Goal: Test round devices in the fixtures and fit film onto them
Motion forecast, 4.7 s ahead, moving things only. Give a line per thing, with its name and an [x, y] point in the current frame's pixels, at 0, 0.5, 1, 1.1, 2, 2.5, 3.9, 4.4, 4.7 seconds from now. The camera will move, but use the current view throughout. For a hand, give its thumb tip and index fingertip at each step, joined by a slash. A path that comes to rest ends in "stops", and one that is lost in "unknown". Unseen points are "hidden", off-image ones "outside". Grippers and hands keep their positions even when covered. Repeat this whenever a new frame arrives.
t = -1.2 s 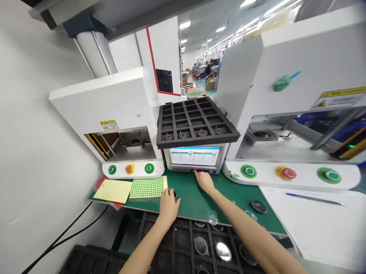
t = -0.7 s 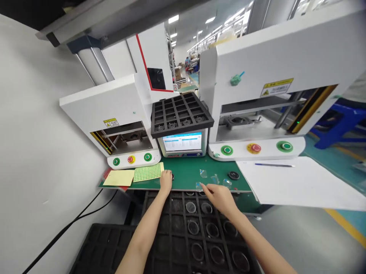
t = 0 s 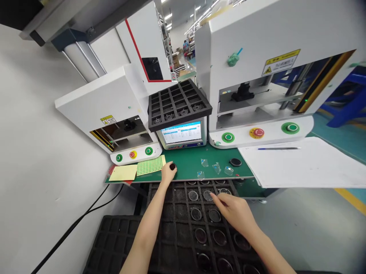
round black device: [172, 166] [202, 199] [201, 206] [200, 209] [200, 211] [202, 207] [171, 199] [175, 212] [175, 214]
left hand: [178, 161]/[176, 159] [196, 197]/[210, 207] [207, 223]/[215, 200] [210, 227]/[217, 202] [214, 230]/[220, 208] [208, 218]/[218, 206] [184, 203]/[190, 209] [177, 199]/[203, 216] [178, 199]/[205, 221]
right hand: [211, 193]/[223, 209] [203, 201]/[200, 200] [219, 216]/[224, 224] [224, 220]/[230, 236] [228, 225]/[223, 232] [228, 220]/[224, 233] unknown

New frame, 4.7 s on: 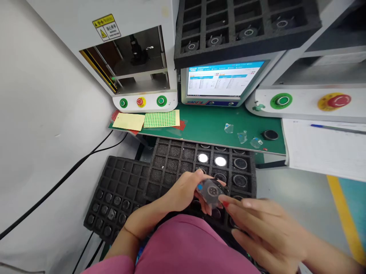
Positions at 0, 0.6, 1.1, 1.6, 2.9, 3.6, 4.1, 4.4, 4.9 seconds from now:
round black device: [212, 190] [208, 185] [179, 193] [185, 202] stops
round black device: [271, 135] [271, 135] [271, 135] [271, 135] [259, 132] [246, 199] [254, 209] [253, 209] [246, 201]
left hand: [206, 166]/[229, 191] [216, 176]/[223, 188] [179, 194]/[180, 195] [178, 203]/[186, 200] [227, 162]/[232, 177] [258, 206]/[243, 195] [255, 218]/[256, 205] [256, 218]/[263, 208] [249, 208]/[256, 200]

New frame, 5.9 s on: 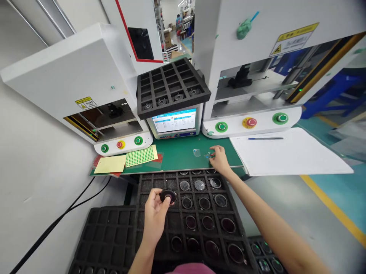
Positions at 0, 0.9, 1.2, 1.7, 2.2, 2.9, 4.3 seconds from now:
round black device: [168, 197] [172, 198] [176, 204] [172, 215] [172, 221] [169, 221] [189, 205]
clear film with blue tab: [209, 155] [197, 186] [193, 211] [192, 216] [192, 213] [186, 210] [183, 207]
left hand: [171, 195]/[166, 196] [187, 196]/[183, 198] [195, 195]/[193, 205] [190, 205]/[192, 211] [190, 207]/[194, 215] [186, 206]/[191, 217] [185, 196]/[198, 197]
right hand: [207, 150]/[209, 147] [202, 179]/[203, 164] [203, 199]/[205, 184] [200, 208]/[207, 198] [204, 207]/[217, 195] [197, 208]/[210, 191] [206, 211]/[224, 189]

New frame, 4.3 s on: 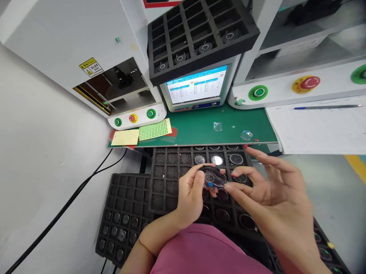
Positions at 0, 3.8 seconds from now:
round black device: [212, 177] [185, 196]
left hand: [204, 168]/[216, 170] [151, 204]/[159, 206]

